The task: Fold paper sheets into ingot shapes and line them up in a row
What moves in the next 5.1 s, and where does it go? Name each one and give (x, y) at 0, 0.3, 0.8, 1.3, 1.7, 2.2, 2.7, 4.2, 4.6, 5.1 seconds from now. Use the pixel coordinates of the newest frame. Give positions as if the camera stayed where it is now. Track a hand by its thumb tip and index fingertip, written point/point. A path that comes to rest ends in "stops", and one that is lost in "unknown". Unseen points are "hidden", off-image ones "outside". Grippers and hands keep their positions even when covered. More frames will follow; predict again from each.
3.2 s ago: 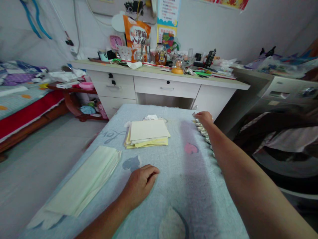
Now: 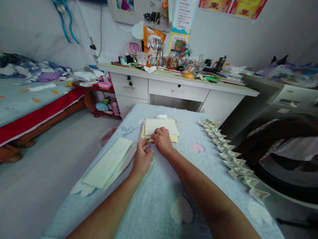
cream paper sheet with handwriting: (160, 127) (160, 127) (161, 127) (160, 128) (159, 129) (157, 141) (183, 160) (173, 165) (171, 167) (171, 160)
left hand: (151, 150)/(147, 140) (151, 149)/(147, 139) (151, 150)/(149, 138) (154, 150)/(150, 135) (156, 150)/(153, 138) (156, 150)/(153, 135) (152, 146)/(146, 135) (164, 171)/(168, 168) (164, 176)/(168, 175) (164, 169)/(168, 165)
right hand: (151, 138)/(151, 139) (152, 137)/(152, 139) (155, 137)/(154, 138) (156, 135)/(155, 137) (160, 131)/(159, 132) (168, 148)/(166, 149) (202, 145)/(201, 147) (179, 170)/(177, 168) (180, 174)/(174, 171) (181, 165)/(176, 164)

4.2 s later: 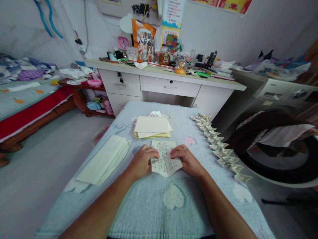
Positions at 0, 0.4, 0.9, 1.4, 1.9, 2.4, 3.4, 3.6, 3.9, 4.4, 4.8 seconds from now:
cream paper sheet with handwriting: (165, 158) (164, 160) (163, 154) (165, 153) (164, 154) (163, 154) (163, 155) (163, 155) (164, 154) (165, 148) (166, 153)
left hand: (157, 164)/(160, 161) (157, 169)/(160, 167) (157, 162)/(161, 158) (157, 158)/(153, 142) (155, 158)/(158, 153) (154, 158)/(158, 153) (152, 158)/(157, 152) (153, 158)/(156, 149) (157, 157)/(155, 144) (157, 154)/(158, 148) (156, 158)/(158, 157)
right hand: (172, 162)/(170, 161) (172, 165)/(166, 164) (173, 157)/(168, 157) (174, 155)/(174, 148) (174, 157)/(175, 149) (174, 156)/(172, 152) (174, 158)/(171, 154) (174, 158)/(172, 152) (174, 160)/(173, 150) (175, 153)/(172, 150) (173, 160)/(172, 157)

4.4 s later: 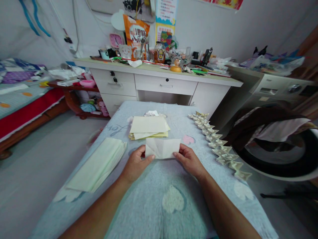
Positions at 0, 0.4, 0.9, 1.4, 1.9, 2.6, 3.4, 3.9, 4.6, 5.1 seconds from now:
cream paper sheet with handwriting: (162, 148) (164, 153) (163, 158) (163, 156) (162, 157) (162, 158) (162, 157) (162, 158) (160, 158) (159, 158)
left hand: (154, 155)/(155, 149) (153, 160)/(156, 158) (153, 167)/(155, 169) (156, 159)/(156, 153) (155, 160)/(159, 153) (153, 161)/(158, 155) (153, 160)/(157, 154) (154, 161)/(157, 155) (153, 160)/(155, 152) (153, 162)/(154, 150)
right hand: (173, 153)/(170, 149) (171, 160)/(170, 157) (172, 165)/(169, 167) (172, 159)/(173, 158) (172, 159)/(174, 155) (173, 159)/(172, 157) (174, 158)/(172, 157) (174, 159)/(172, 157) (170, 160)/(163, 156) (159, 162)/(164, 155)

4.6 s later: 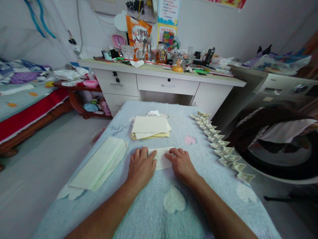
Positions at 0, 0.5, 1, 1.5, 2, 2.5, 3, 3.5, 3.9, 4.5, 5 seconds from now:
cream paper sheet with handwriting: (161, 158) (160, 158) (159, 158) (162, 158) (163, 158) (163, 158) (162, 156) (162, 156) (164, 146) (161, 151) (163, 152)
left hand: (155, 161)/(157, 152) (154, 162)/(155, 151) (154, 170)/(154, 151) (152, 170)/(154, 151) (157, 161)/(154, 147) (157, 160)/(155, 146) (157, 152)/(158, 147) (156, 151)/(157, 146) (161, 154)/(161, 151) (146, 144)/(147, 146) (142, 141)/(142, 142)
right hand: (171, 160)/(164, 156) (161, 163)/(165, 155) (157, 166)/(166, 154) (178, 165)/(181, 144) (169, 156)/(172, 145) unknown

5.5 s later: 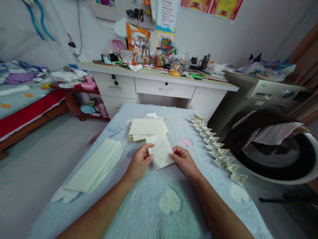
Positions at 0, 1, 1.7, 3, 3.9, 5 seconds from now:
cream paper sheet with handwriting: (161, 151) (166, 165) (166, 167) (168, 164) (170, 162) (170, 160)
left hand: (156, 156)/(155, 147) (161, 169)/(162, 172) (159, 174)/(162, 167) (160, 168)/(164, 157) (162, 172)/(168, 160) (163, 174)/(170, 165)
right hand: (170, 154)/(172, 155) (165, 163)/(157, 160) (161, 160)/(157, 150) (173, 154)/(174, 149) (176, 151)/(176, 142) (175, 152)/(177, 143)

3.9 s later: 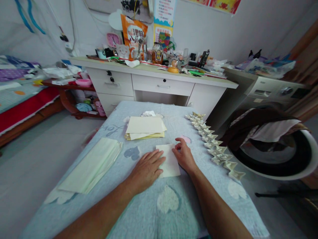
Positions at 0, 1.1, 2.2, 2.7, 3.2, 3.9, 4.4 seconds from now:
left hand: (161, 171)/(167, 159) (161, 173)/(168, 164) (160, 168)/(163, 163) (153, 163)/(158, 160) (154, 165)/(156, 162) (153, 169)/(160, 169) (158, 168)/(159, 170)
right hand: (174, 149)/(175, 141) (173, 150)/(176, 141) (166, 171)/(167, 164) (168, 173)/(165, 169) (172, 173)/(167, 174) (171, 177)/(166, 174) (169, 173)/(166, 172)

